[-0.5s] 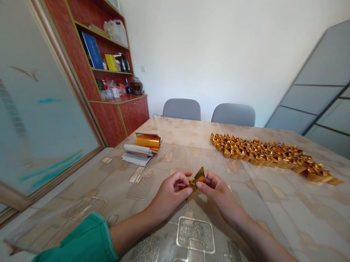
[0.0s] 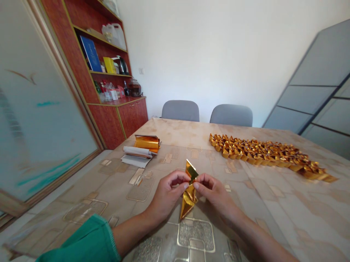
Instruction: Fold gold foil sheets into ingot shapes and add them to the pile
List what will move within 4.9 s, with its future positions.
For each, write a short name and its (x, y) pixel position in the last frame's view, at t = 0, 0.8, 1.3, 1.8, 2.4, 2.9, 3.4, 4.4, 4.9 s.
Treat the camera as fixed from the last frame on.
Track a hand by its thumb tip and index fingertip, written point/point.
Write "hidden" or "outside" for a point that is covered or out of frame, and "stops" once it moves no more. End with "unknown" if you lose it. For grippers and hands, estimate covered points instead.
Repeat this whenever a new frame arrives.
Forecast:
folded gold foil ingot: (190, 189) (187, 184) (189, 183) (187, 185) (187, 185) (185, 180) stops
left hand: (189, 185)/(190, 182) (187, 178)/(182, 165) (189, 180)/(182, 165) (186, 182)/(182, 170) (187, 183)/(184, 173) (189, 186)/(185, 174) (189, 184)/(187, 176) (190, 184)/(187, 176) (188, 181)/(182, 175)
right hand: (193, 183)/(196, 186) (190, 187)/(192, 183) (191, 185)/(194, 193) (193, 196)/(185, 183) (193, 200)/(189, 196) (192, 194)/(194, 194) (194, 182)/(198, 191) (192, 186)/(194, 191) (189, 187)/(194, 184)

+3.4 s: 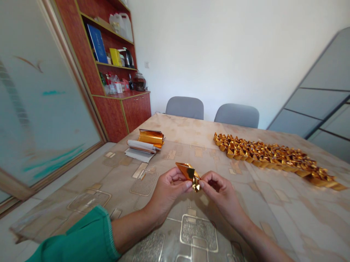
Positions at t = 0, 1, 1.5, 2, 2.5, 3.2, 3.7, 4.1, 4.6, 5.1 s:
folded gold foil ingot: (191, 176) (191, 177) (189, 175) (190, 176) (190, 177) (189, 176) (194, 176) (197, 179) (198, 180) (192, 182)
left hand: (195, 182)/(192, 174) (196, 183)/(192, 173) (193, 179)/(187, 172) (193, 179)/(188, 173) (194, 181)/(189, 174) (193, 179)/(185, 170) (194, 180)/(188, 180) (193, 182)/(200, 184) (193, 184)/(199, 189) (192, 177)/(188, 175)
right hand: (200, 181)/(203, 190) (197, 184)/(199, 189) (194, 185)/(199, 182) (194, 186)/(199, 190) (196, 183)/(200, 190) (198, 183)/(203, 191) (198, 185)/(204, 191) (200, 184)/(203, 188) (198, 189)/(200, 195) (203, 182)/(201, 170)

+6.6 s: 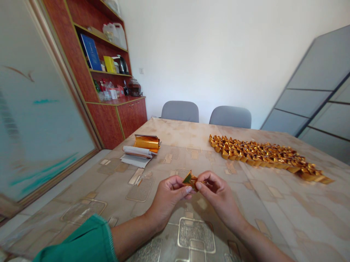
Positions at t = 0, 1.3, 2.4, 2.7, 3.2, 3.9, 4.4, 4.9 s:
right hand: (196, 183)/(199, 186) (195, 185)/(198, 194) (195, 184)/(197, 183) (195, 183)/(199, 191) (194, 184)/(198, 187) (197, 182)/(198, 192) (191, 192)/(195, 196) (195, 185)/(198, 191)

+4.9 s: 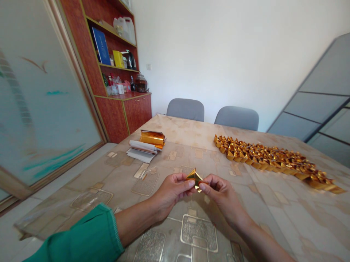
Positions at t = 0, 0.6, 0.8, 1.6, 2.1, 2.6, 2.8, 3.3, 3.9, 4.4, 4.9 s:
folded gold foil ingot: (196, 180) (196, 181) (196, 182) (201, 197) (196, 182) (197, 183) (197, 178) (197, 180) (199, 188) (202, 200) (201, 195)
left hand: (197, 182)/(193, 182) (196, 182)/(191, 183) (197, 183)/(191, 183) (201, 191)/(195, 194) (195, 178)/(191, 182) (196, 180)/(190, 177) (195, 177)/(190, 179) (197, 181)/(194, 182) (199, 188)/(203, 193) (201, 198)/(203, 202) (200, 192)/(202, 189)
right hand: (200, 183)/(203, 190) (197, 187)/(202, 193) (198, 187)/(203, 194) (199, 185)/(203, 194) (193, 192)/(189, 194) (193, 192)/(193, 196) (198, 183)/(203, 192) (203, 187)/(201, 193) (206, 186)/(203, 197) (208, 193)/(201, 198) (205, 188)/(199, 194)

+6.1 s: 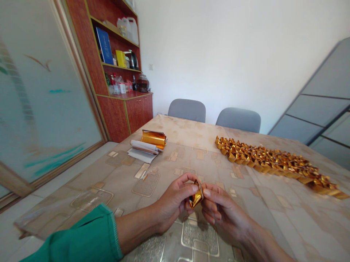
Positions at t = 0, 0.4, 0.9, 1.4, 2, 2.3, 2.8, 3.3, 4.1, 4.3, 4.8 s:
folded gold foil ingot: (196, 194) (197, 195) (196, 188) (203, 189) (198, 190) (197, 193) (196, 196) (196, 191) (197, 191) (195, 193) (200, 188)
left hand: (201, 187)/(197, 186) (204, 195)/(198, 185) (195, 181)/(199, 177) (197, 184)/(199, 175) (198, 187)/(198, 177) (200, 190)/(198, 180) (203, 194)/(199, 183) (200, 185)/(200, 182) (200, 188)/(198, 183) (199, 189)/(196, 185) (204, 200)/(202, 182)
right hand: (204, 190)/(202, 197) (204, 190)/(202, 196) (205, 192)/(201, 187) (205, 204)/(196, 190) (208, 192)/(202, 196) (205, 188)/(200, 193) (203, 189)/(199, 192) (203, 187)/(199, 193) (204, 186)/(199, 193) (201, 187)/(197, 194) (207, 183)/(203, 191)

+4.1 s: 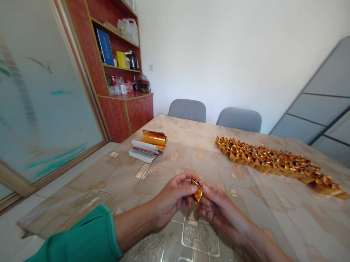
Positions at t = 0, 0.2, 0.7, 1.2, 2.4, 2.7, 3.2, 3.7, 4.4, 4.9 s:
folded gold foil ingot: (197, 191) (195, 193) (201, 188) (199, 183) (255, 172) (313, 193) (314, 187) (315, 184) (314, 179) hidden
left hand: (200, 188)/(198, 183) (200, 189)/(196, 185) (204, 200)/(202, 182) (202, 194)/(196, 180) (198, 193)/(197, 183) (200, 195)/(199, 187) (197, 189)/(196, 185) (196, 189)/(196, 186) (198, 188)/(201, 190) (150, 141)/(155, 140)
right hand: (204, 186)/(199, 193) (201, 187)/(197, 194) (207, 183)/(204, 191) (203, 197)/(198, 188) (260, 177)/(256, 178) (310, 193)/(312, 198) (316, 186)/(314, 188) (313, 184)/(313, 184) (307, 175)/(305, 178) (217, 172)/(215, 178)

